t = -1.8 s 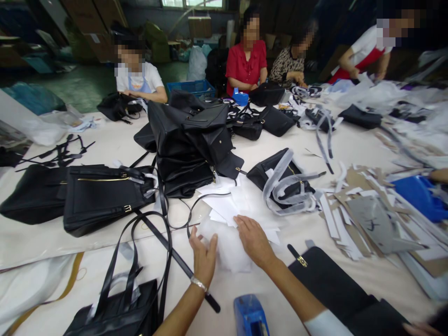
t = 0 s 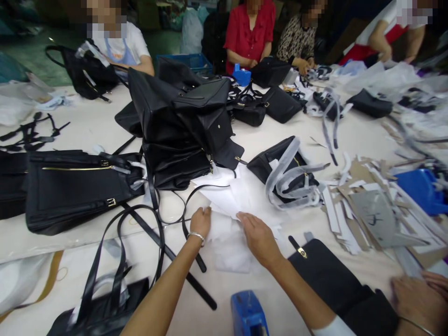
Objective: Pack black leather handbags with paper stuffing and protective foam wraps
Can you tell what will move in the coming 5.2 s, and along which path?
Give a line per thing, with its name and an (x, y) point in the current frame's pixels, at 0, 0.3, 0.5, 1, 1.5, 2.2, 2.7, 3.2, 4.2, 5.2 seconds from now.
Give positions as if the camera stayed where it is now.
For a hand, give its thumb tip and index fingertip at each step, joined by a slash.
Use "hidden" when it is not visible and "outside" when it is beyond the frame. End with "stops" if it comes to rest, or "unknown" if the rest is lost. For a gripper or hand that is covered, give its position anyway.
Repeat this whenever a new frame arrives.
black leather handbag with gold zipper: (102, 317) (102, 317) (102, 317) (102, 317) (102, 317) (102, 317) (102, 317) outside outside hidden
right hand: (246, 227)/(236, 216) (244, 229)/(236, 217) (245, 229)/(236, 217) (247, 225)/(239, 214) (240, 232)/(234, 220) (240, 237)/(233, 224) (244, 244)/(236, 229) outside (205, 318)/(190, 295) unknown

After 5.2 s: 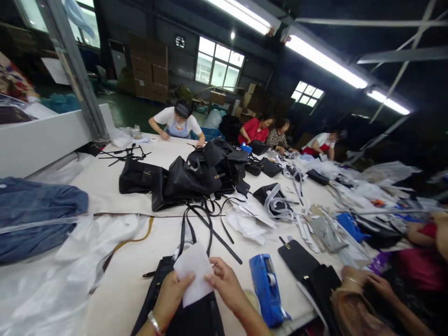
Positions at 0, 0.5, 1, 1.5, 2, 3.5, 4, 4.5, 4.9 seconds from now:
black leather handbag with gold zipper: (183, 308) (183, 308) (183, 308) (190, 294) (185, 309) (204, 280) (201, 279) (186, 293) (176, 319)
small white protective wrap sheet: (194, 273) (184, 284) (183, 285) (160, 294) (160, 300) hidden (222, 290) (216, 300) (220, 299)
left hand: (198, 272)/(200, 272) (189, 274)/(196, 272) (192, 282)/(195, 281) (168, 288)/(166, 282) (164, 298)/(165, 286) unknown
right hand: (209, 274)/(206, 265) (190, 287)/(189, 280) (184, 306)/(180, 300) (207, 304)/(204, 295) (222, 285)/(219, 282) (225, 274)/(222, 272) (226, 269)/(224, 266) (223, 272)/(221, 271) (227, 273)/(225, 268)

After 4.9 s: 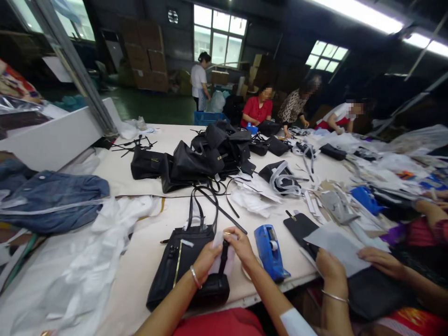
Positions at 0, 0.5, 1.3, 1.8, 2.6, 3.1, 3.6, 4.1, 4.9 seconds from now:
black leather handbag with gold zipper: (183, 266) (192, 264) (206, 249) (197, 263) (201, 245) (206, 239) (207, 238) (204, 238) (199, 244)
small white protective wrap sheet: (221, 254) (225, 250) (228, 246) (227, 246) (228, 240) (239, 241) (241, 239) (242, 239) (235, 252)
left hand: (225, 243)/(229, 240) (228, 240)/(229, 234) (235, 239)/(232, 234) (231, 235)/(233, 239) (235, 236)/(233, 235) (241, 238)/(238, 247) (238, 244)/(238, 235) (238, 248)/(236, 233) (241, 239)/(246, 239)
right hand: (226, 235)/(226, 232) (227, 233)/(225, 228) (227, 232)/(228, 228) (243, 232)/(233, 229) (231, 231)/(232, 238) (302, 238)/(293, 228) (342, 245)/(334, 235) (255, 231)/(250, 228) (244, 239)/(242, 235)

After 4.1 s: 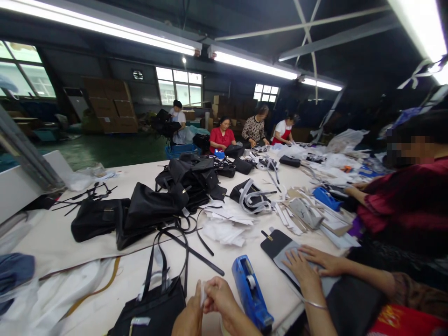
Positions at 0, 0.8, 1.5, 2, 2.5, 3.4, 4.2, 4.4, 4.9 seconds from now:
black leather handbag with gold zipper: (148, 315) (137, 331) outside (148, 317) (140, 331) outside outside outside outside
small white protective wrap sheet: (203, 295) (191, 321) (187, 329) (192, 310) (186, 319) (193, 317) stops
left hand: (200, 310)/(201, 285) (196, 298)/(207, 293) (194, 312)/(204, 305) (197, 304)/(204, 289) (194, 310)/(203, 286) (201, 302)/(200, 312) (202, 304)/(202, 311) stops
right hand: (214, 279)/(210, 276) (203, 295)/(203, 288) (200, 299)/(201, 293) (199, 294)/(198, 287) (198, 293)/(197, 288) (201, 298)/(200, 286) (261, 305)/(266, 319) (264, 305)/(267, 316) (270, 323)/(275, 335)

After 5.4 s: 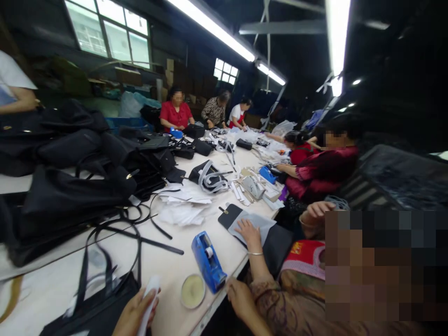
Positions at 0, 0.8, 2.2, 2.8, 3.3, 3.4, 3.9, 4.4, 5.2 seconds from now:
black leather handbag with gold zipper: (98, 315) outside outside outside (89, 323) (90, 317) (87, 326) outside outside
small white protective wrap sheet: (149, 301) (141, 304) (139, 309) (134, 305) (141, 297) (142, 296) (140, 304) (145, 304) (150, 298)
left hand: (162, 285)/(162, 291) (150, 283)/(155, 286) (139, 295)/(149, 292) (138, 302)/(144, 301) (149, 300)/(153, 296) (151, 301)/(154, 296) (150, 301)/(153, 296) (150, 306)/(158, 294) (156, 310)/(158, 288)

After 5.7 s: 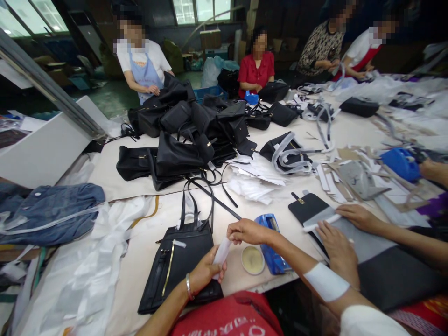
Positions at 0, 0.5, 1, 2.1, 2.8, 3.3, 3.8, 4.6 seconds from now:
black leather handbag with gold zipper: (176, 266) (176, 268) (174, 270) (173, 277) (175, 277) (172, 274) stops
small white protective wrap sheet: (222, 254) (222, 254) (217, 256) stops
left hand: (224, 268)/(226, 248) (224, 270)/(227, 248) (222, 269)/(223, 260) (220, 272)/(217, 273) (220, 272)/(217, 273) (218, 270)/(215, 270) (216, 272)/(218, 271) (216, 269)/(213, 245)
right hand: (233, 238)/(231, 242) (225, 251)/(221, 243) (221, 249)/(223, 247) (287, 258)/(289, 265) (291, 277)/(291, 283) (247, 279)/(244, 277) (219, 264)/(215, 259) (215, 263)/(216, 258)

